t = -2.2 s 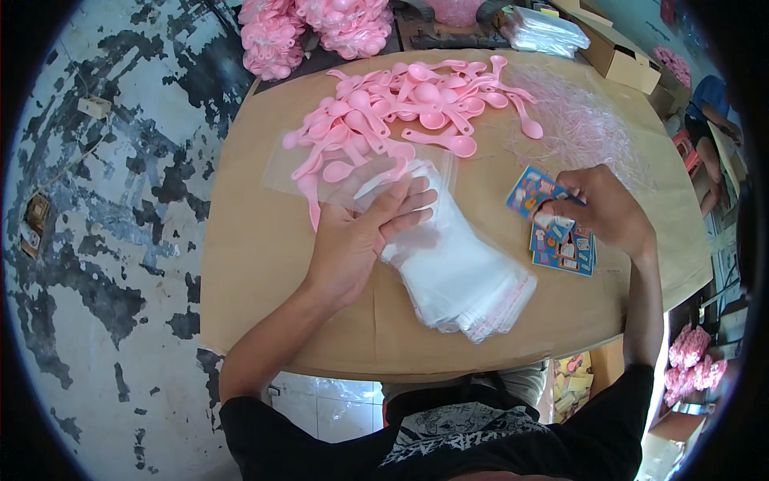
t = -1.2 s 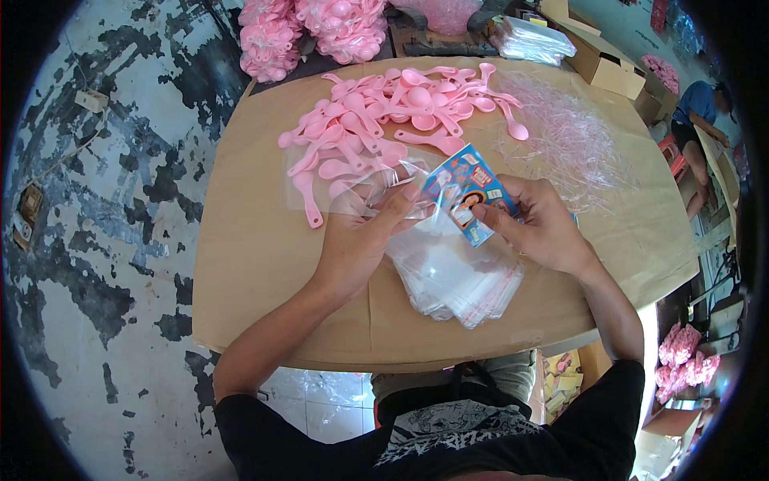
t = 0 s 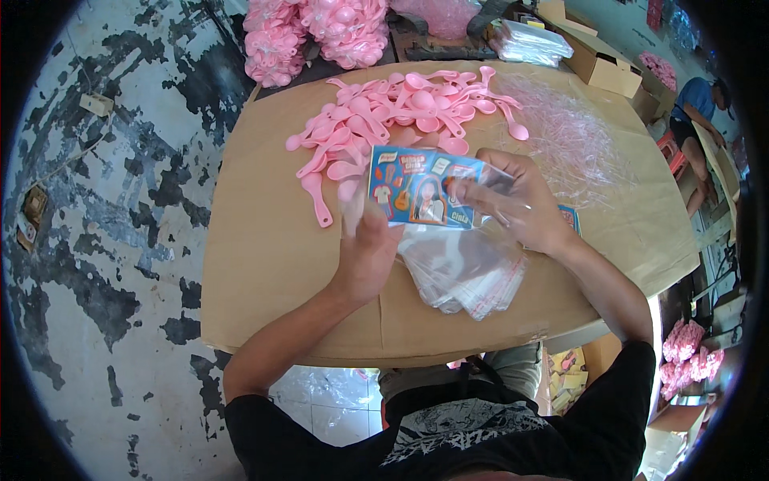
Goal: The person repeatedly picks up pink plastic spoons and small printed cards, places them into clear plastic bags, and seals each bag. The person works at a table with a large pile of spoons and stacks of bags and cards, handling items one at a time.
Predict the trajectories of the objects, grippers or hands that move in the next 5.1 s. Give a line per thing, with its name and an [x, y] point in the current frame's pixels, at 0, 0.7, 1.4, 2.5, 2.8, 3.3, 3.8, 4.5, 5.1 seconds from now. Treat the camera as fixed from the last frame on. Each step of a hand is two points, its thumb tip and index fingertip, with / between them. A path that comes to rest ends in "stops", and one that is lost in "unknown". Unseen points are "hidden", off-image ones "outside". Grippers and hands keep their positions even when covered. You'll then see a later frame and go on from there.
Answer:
clear plastic bag: [435, 192] [391, 172] [402, 179] [394, 180] [396, 182] [377, 168] [368, 155] [416, 181] [402, 229]
blue printed card with yellow back: [421, 188] [355, 174] [366, 176] [359, 178] [360, 178] [343, 166] [335, 165] [401, 211] [393, 254]
pink plastic spoon: [511, 120] [515, 125] [496, 139] [525, 72] [537, 69] [509, 105] [409, 146] [408, 201] [422, 209]
left hand: [392, 189]/[409, 138] [399, 173]/[375, 143] [415, 183]/[389, 147] [402, 184]/[375, 145] [403, 185]/[376, 144] [379, 166]/[358, 131] [370, 155]/[347, 125] [432, 217]/[410, 150] [413, 208]/[434, 196]
right hand: [453, 190]/[440, 179] [500, 109]/[514, 108] [550, 84]/[545, 75] [543, 79]/[536, 81] [549, 78]/[547, 79] [527, 93]/[528, 107] [445, 127]/[426, 142] [431, 124]/[420, 135] [417, 146]/[409, 124]

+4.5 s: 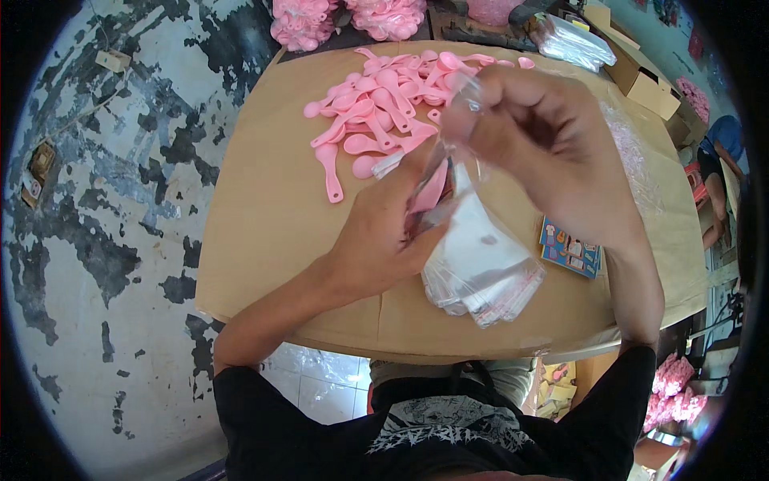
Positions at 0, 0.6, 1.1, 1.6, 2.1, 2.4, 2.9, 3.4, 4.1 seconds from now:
clear plastic bag: [442, 168] [418, 219] [409, 225] [412, 214] [406, 217] [403, 219] [399, 168] [403, 167] [410, 194]
blue printed card with yellow back: [421, 198] [405, 244] [399, 254] [403, 246] [393, 241] [392, 243] [395, 190] [402, 191] [408, 204]
pink plastic spoon: [430, 190] [444, 201] [429, 215] [426, 204] [431, 207] [426, 208] [418, 140] [425, 135] [427, 155]
left hand: [453, 210]/[439, 133] [435, 198]/[458, 187] [418, 168]/[425, 137] [407, 148]/[426, 124] [401, 132]/[429, 143] [404, 141]/[425, 141] [376, 108]/[398, 103] [382, 122]/[404, 118] [383, 144]/[403, 146]
right hand: [472, 107]/[455, 118] [448, 129]/[442, 104] [437, 148]/[437, 124] [500, 78]/[504, 78] [603, 67]/[591, 47] [466, 181]/[465, 157] [432, 140]/[427, 128] [433, 138]/[414, 120] [468, 162]/[440, 160]

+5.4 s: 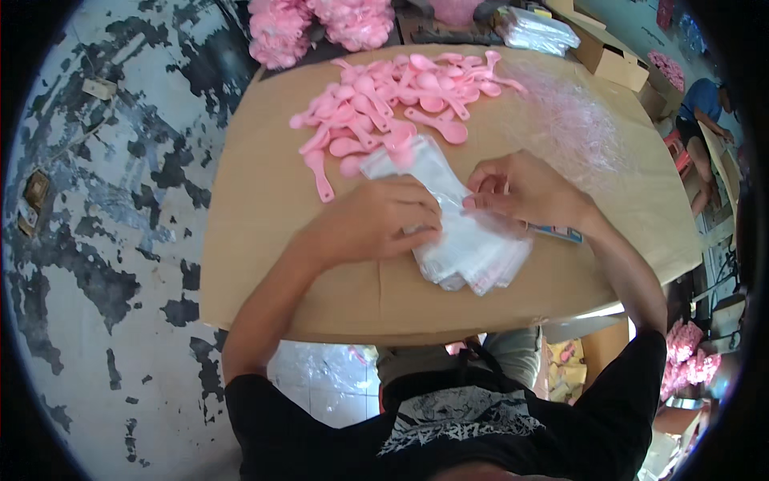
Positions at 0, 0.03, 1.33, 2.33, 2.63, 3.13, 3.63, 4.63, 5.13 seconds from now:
clear plastic bag: [463, 228] [463, 219] [365, 148] [356, 143] [395, 155] [432, 171] [392, 135] [298, 107] [297, 107]
blue printed card with yellow back: [555, 231] [555, 231] [541, 179] [491, 161] [469, 184] [457, 159] [342, 140] [253, 121] [260, 122]
pink plastic spoon: hidden hidden hidden hidden hidden hidden hidden [389, 73] [353, 72]
left hand: [427, 229]/[428, 216] [429, 232]/[431, 220] [420, 166]/[425, 162] [405, 145]/[411, 136] [437, 173]/[440, 162] [395, 144]/[418, 125] [394, 143]/[400, 123] [294, 107]/[282, 84] [292, 106]/[281, 81]
right hand: [478, 196]/[483, 186] [473, 195]/[477, 187] [549, 199]/[551, 178] [493, 174]/[483, 166] [475, 197]/[470, 192] [464, 175]/[453, 168] [396, 133]/[399, 137] [402, 78]/[406, 74] [361, 60]/[352, 74]

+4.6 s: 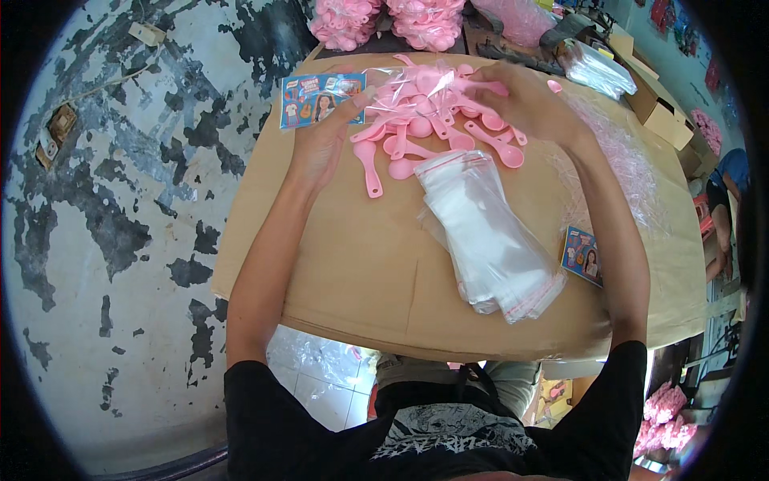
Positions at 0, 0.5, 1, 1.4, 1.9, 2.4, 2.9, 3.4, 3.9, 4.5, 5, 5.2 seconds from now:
clear plastic bag: [367, 96] [367, 97] [354, 90] [356, 94] [377, 102] [378, 103] [381, 104] [377, 101] [443, 83] [396, 108] [414, 184] [410, 180]
blue printed card with yellow back: [322, 100] [331, 104] [325, 100] [324, 102] [338, 110] [337, 110] [342, 110] [336, 108] [415, 93] [403, 141] [406, 213] [400, 210]
pink plastic spoon: [463, 84] [436, 75] [489, 48] [465, 64] [442, 77] [438, 92] [438, 99] [442, 96] [483, 78] [395, 117] [422, 170] [419, 165]
left hand: [363, 96]/[352, 69] [364, 94]/[353, 65] [357, 90]/[348, 60] [357, 89]/[346, 62] [381, 100]/[361, 74] [389, 102]/[363, 75] [381, 97]/[358, 75] [366, 89]/[350, 75] [367, 89]/[392, 92] [430, 147]/[429, 105] [407, 129]/[425, 125] [405, 123]/[422, 119]
right hand: [475, 93]/[478, 89] [448, 66]/[433, 78] [492, 44]/[479, 49] [476, 59]/[457, 66] [453, 78]/[438, 83] [457, 93]/[442, 83] [453, 97]/[455, 101] [463, 81]/[451, 89] [494, 75]/[488, 71] [446, 25]/[442, 41] [444, 95]/[439, 88] [438, 105]/[433, 92]

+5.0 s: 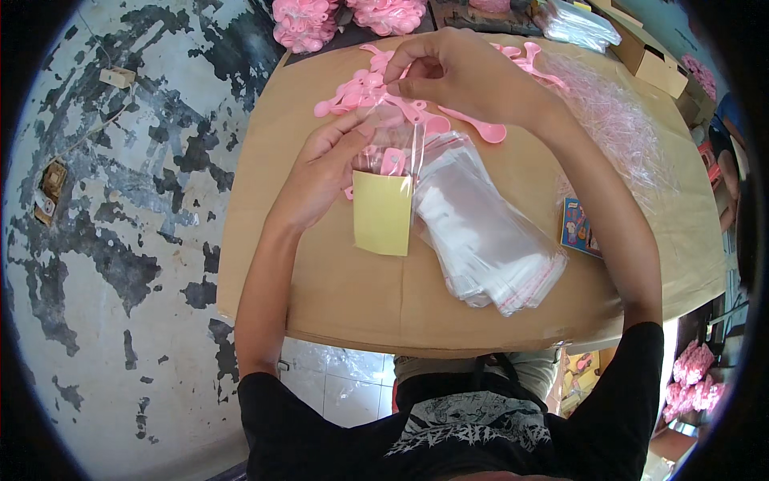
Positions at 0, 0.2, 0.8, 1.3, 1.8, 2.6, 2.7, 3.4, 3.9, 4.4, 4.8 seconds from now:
clear plastic bag: [386, 180] [381, 178] [387, 176] [380, 169] [438, 211] [451, 224] [448, 231] [453, 227] hidden hidden hidden
blue printed card with yellow back: [382, 213] [376, 210] [385, 208] [376, 191] [433, 252] [449, 242] [447, 241] [449, 239] hidden hidden hidden
pink plastic spoon: [392, 165] [388, 160] [388, 159] [387, 141] [449, 199] [463, 185] [463, 185] [469, 182] hidden hidden hidden
clear plastic bag: hidden hidden hidden hidden hidden hidden hidden hidden hidden [489, 232] [543, 217]
left hand: [367, 125]/[389, 116] [365, 119]/[385, 111] [368, 124]/[386, 109] [349, 99]/[379, 95] [405, 138]/[438, 123] [431, 173]/[449, 162] [430, 171]/[448, 168] [450, 211]/[435, 185] [445, 213]/[448, 195] [459, 260]/[469, 246] [454, 261]/[462, 250]
right hand: [399, 81]/[394, 75] [394, 94]/[388, 81] [412, 50]/[413, 54] [571, 78]/[560, 70] [461, 209]/[455, 180] [484, 182]/[465, 163] [488, 190]/[465, 173] [489, 190]/[477, 174] [645, 254]/[641, 237] [511, 219]/[519, 224] [557, 166]/[545, 168]

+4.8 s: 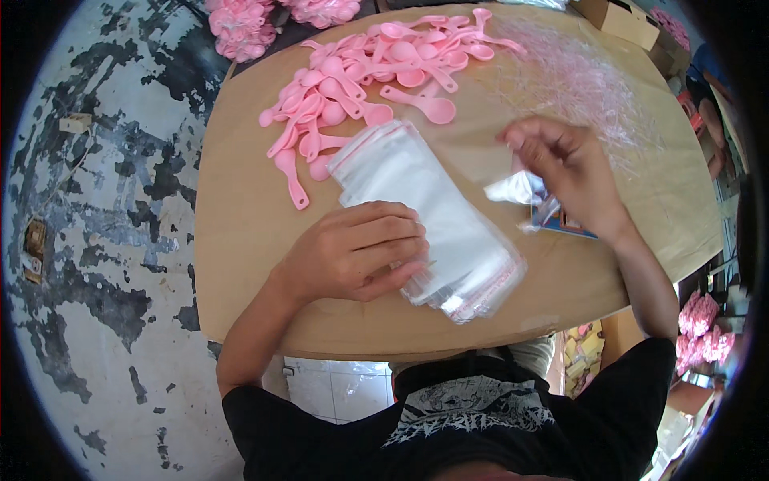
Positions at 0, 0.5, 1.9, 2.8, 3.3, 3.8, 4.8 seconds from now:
clear plastic bag: [505, 198] [467, 184] [329, 157] [417, 176] [413, 188] [409, 194] [355, 150]
blue printed card with yellow back: [559, 216] [559, 216] [475, 154] [420, 180] [377, 185] [379, 190] [322, 156]
blue printed card: hidden hidden [551, 108] [551, 108] [551, 108] [551, 108] [523, 101]
left hand: [411, 259]/[415, 247] [420, 164]/[450, 154] [399, 153]/[405, 129] [406, 164]/[425, 114] [436, 209]/[412, 139] [445, 216]/[434, 160] [384, 161]/[355, 105]
right hand: [513, 139]/[501, 142] [545, 178]/[535, 154] [494, 166]/[484, 162] [459, 199]/[445, 188] [464, 180]/[446, 175] [472, 175]/[454, 151] [529, 128]/[508, 110]

